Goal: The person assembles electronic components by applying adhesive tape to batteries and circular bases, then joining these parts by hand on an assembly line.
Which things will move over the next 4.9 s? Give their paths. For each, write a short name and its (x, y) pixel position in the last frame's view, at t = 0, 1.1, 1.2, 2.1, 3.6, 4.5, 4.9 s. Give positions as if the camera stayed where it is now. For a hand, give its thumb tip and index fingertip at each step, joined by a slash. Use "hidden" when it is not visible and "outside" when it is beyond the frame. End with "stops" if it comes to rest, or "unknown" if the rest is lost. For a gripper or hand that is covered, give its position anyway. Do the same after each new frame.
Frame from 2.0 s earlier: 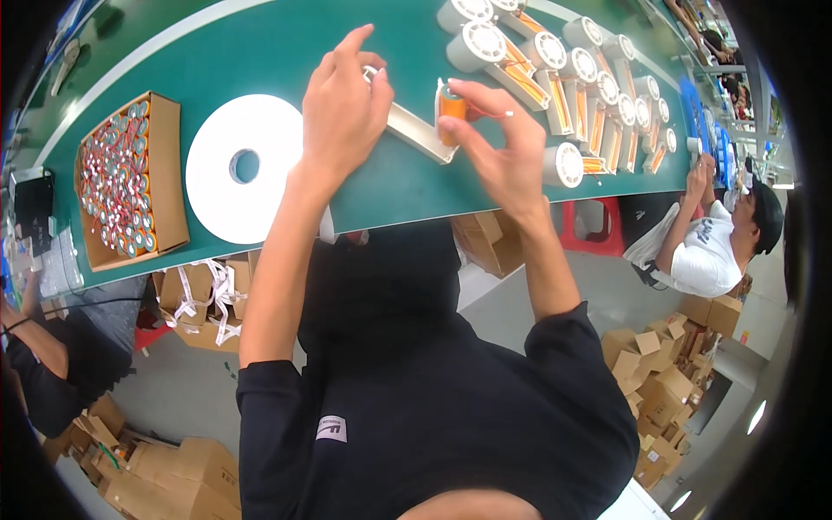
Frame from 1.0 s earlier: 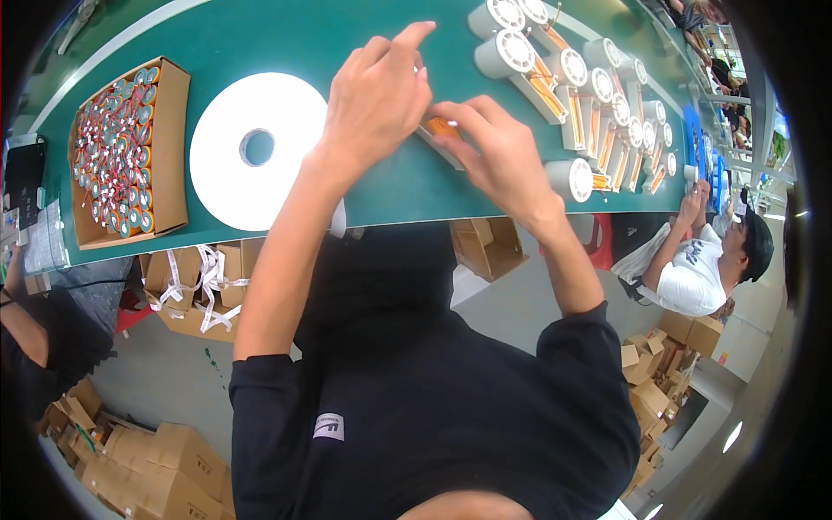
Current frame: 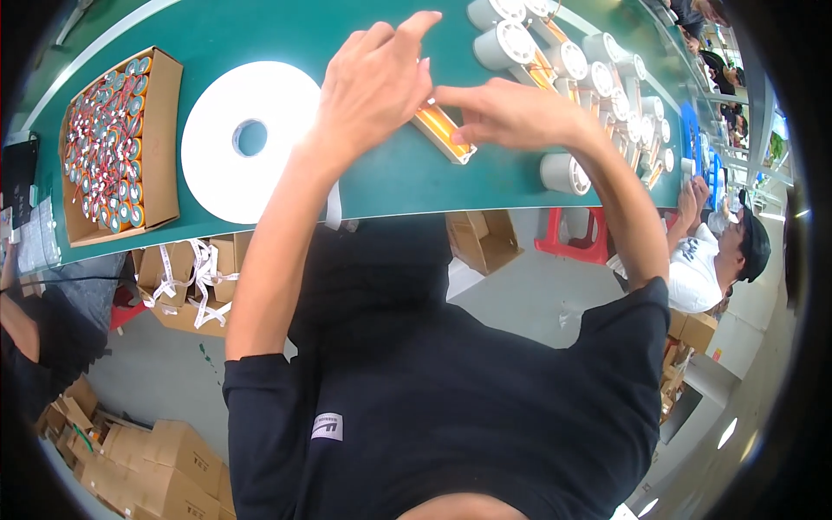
white fan housing: (424, 120) (424, 110) (427, 118) (521, 111) stops
orange battery with wires: (442, 127) (432, 115) (437, 129) hidden (537, 150) stops
white tape roll: (251, 139) (251, 139) (251, 139) (251, 139) (214, 98) (256, 156) (247, 159)
orange battery with wires: hidden hidden hidden (103, 188) (363, 223) (411, 193) (390, 197)
left hand: (418, 62)/(431, 18) (431, 59)/(413, 10) (442, 65)/(407, 2) (110, 198)/(100, 185) (255, 194)/(214, 121) (296, 254)/(258, 190) (290, 255)/(259, 195)
right hand: (457, 134)/(429, 105) (436, 139)/(432, 108) (433, 147)/(433, 114) (539, 135)/(577, 117) (360, 257)/(344, 207) (400, 231)/(406, 168) (388, 227)/(392, 181)

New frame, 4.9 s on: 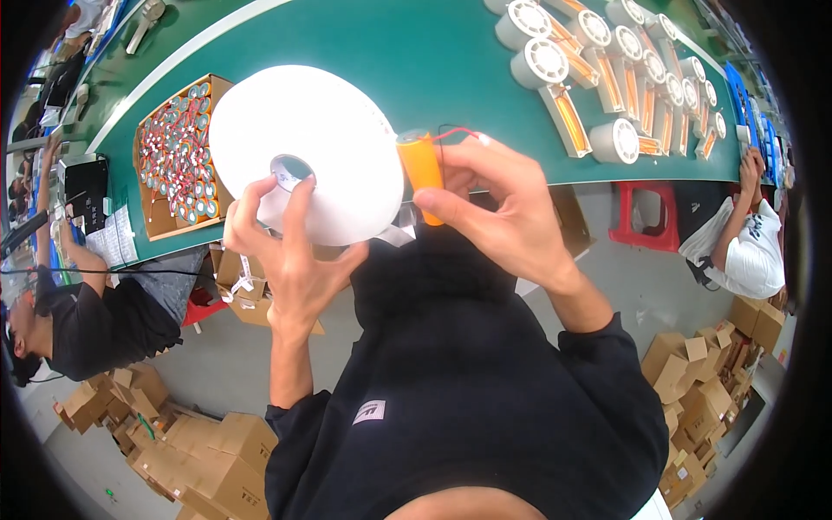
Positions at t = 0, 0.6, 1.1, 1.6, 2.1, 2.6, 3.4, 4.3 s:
white tape roll: (304, 157) (306, 152) (299, 136) (313, 139) (293, 151) (315, 144) stops
orange battery with wires: (422, 174) (409, 140) (449, 133) (449, 143) outside (445, 82) (454, 113) (551, 145)
white fan housing: (146, 22) (146, 22) (146, 22) (146, 22) (146, 22) (146, 22) (179, 4) (446, 86)
left hand: (350, 239)/(315, 184) (374, 222)/(320, 166) (396, 185)/(307, 151) (390, 195)/(308, 162) (358, 209)/(300, 169) (242, 82)/(232, 68) (166, 17)/(159, 15) (469, 89)/(464, 105)
right hand: (422, 200)/(423, 160) (403, 160)/(404, 101) (424, 152)/(492, 95) (415, 159)/(463, 108) (491, 1)/outside (445, 80)/(447, 61) (450, 120)/(468, 97) (554, 148)/(566, 123)

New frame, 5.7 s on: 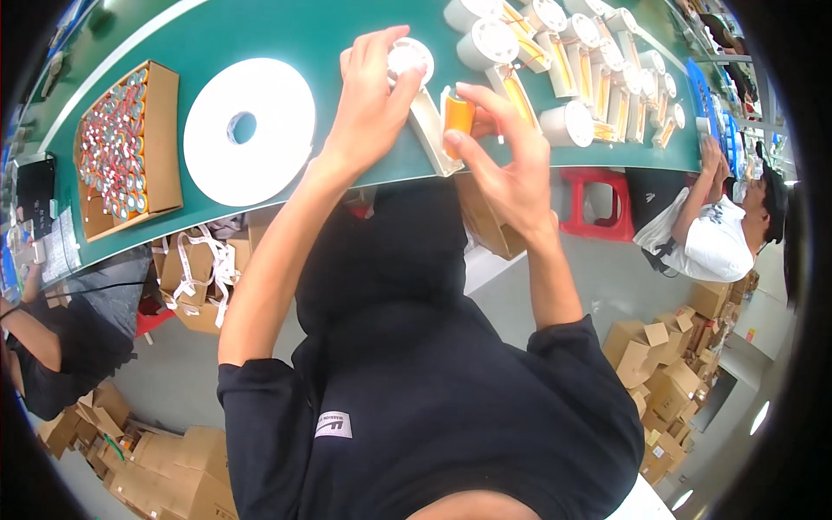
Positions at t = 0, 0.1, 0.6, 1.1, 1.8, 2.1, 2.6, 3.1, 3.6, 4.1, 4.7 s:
orange battery with wires: (456, 123) (456, 128) (449, 130) (447, 137) (488, 187) (481, 153) (449, 138) (442, 136) (435, 129) (437, 139) (435, 139)
right hand: (451, 138)/(463, 91) (448, 142)/(459, 95) (445, 142)/(453, 97) (444, 154)/(448, 111) (480, 189)/(520, 193) (477, 170)/(510, 142) (453, 148)/(458, 109) (442, 147)/(440, 115) (438, 132)/(439, 108) (446, 141)/(433, 110) (434, 132)/(421, 103)

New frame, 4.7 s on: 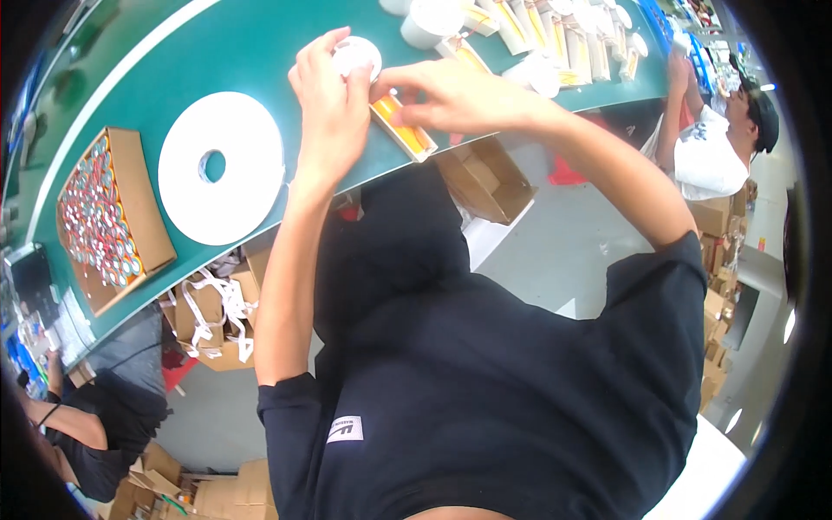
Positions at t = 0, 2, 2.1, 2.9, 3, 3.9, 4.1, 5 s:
white tape roll: (218, 166) (218, 166) (218, 166) (218, 166) (218, 166) (218, 166) (218, 166) (145, 161)
orange battery with wires: (402, 126) (408, 111) (401, 101) (337, 21) stops
white fan housing: (376, 94) (382, 72) (377, 63) outside stops
orange battery with wires: hidden hidden hidden (90, 255) (91, 257) (137, 223) (267, 224) (316, 311)
left hand: (364, 69)/(347, 36) (340, 85)/(278, 39) (298, 106)/(238, 62) (101, 254)/(82, 246) (100, 256)/(84, 256) (105, 231)/(70, 198) (250, 227)/(200, 171) (226, 210)/(146, 182)
right hand: (398, 119)/(379, 94) (423, 148)/(390, 78) (421, 137)/(387, 68) (383, 71)/outside (385, 88)/outside (234, 202)/(210, 142) (276, 240)/(255, 207) (334, 324)/(308, 293)

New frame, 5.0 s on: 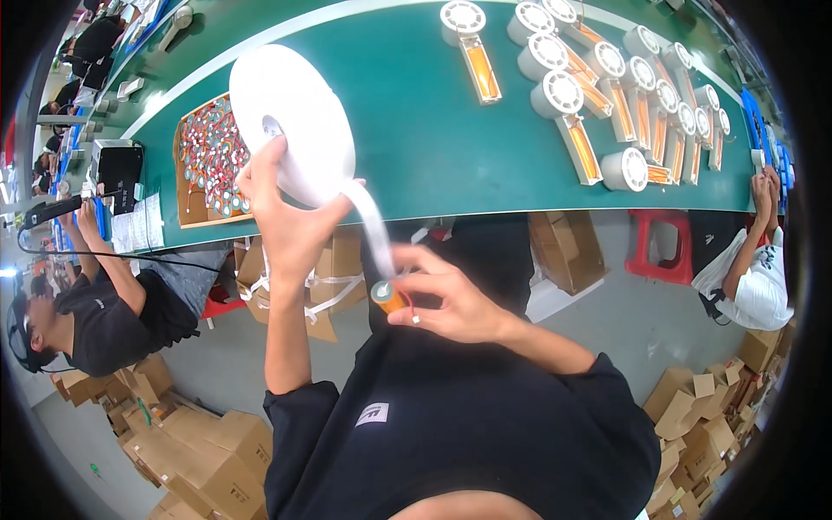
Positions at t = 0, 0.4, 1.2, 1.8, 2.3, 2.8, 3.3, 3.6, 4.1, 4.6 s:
white tape roll: (290, 126) (346, 187) (366, 194) (353, 179) (357, 172) (322, 180) (331, 163) stops
orange battery with wires: (389, 298) (459, 221) (455, 212) (457, 159) (460, 191) (497, 67) (459, 183) (402, 200) (407, 210) (437, 199)
left hand: (346, 192)/(287, 144) (385, 253)/(348, 201) (413, 266)/(374, 204) (429, 222)/(362, 183) (422, 212)/(353, 181) (395, 232)/(330, 184) (356, 201)/(339, 176) (390, 192)/(381, 164) (335, 189)/(347, 186) (339, 188)/(340, 160)
right hand: (398, 314)/(389, 282) (456, 233)/(462, 187) (441, 222)/(448, 191) (442, 168)/(462, 138) (438, 196)/(494, 163) (506, 68)/(496, 34) (452, 189)/(455, 155) (399, 216)/(391, 175) (416, 226)/(396, 187) (447, 208)/(437, 177)

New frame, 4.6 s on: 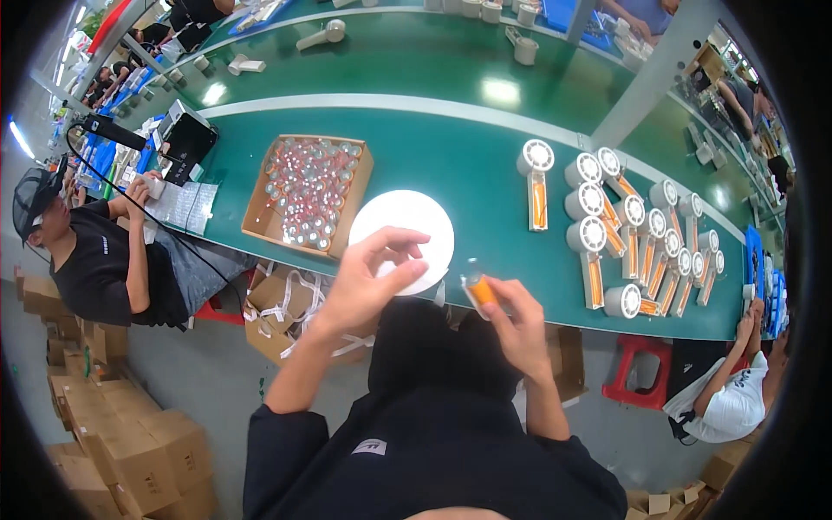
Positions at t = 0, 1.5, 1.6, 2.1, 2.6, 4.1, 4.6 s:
orange battery with wires: (481, 294) (505, 271) (502, 265) (517, 257) (550, 303) (530, 273) (523, 275)
white fan housing: (325, 35) (337, 33) (340, 28) (506, 176) (505, 239) (513, 243) (515, 244)
left hand: (421, 262)/(427, 241) (323, 48)/(321, 39) (329, 47)/(326, 39) (478, 179)/(486, 178) (499, 270)/(498, 266) (522, 213)/(508, 184) (524, 215)/(510, 185)
right hand: (486, 303)/(487, 277) (494, 277)/(513, 261) (493, 273)/(511, 255) (508, 263)/(521, 245) (545, 307)/(559, 293) (537, 271)/(537, 251) (524, 275)/(526, 257)

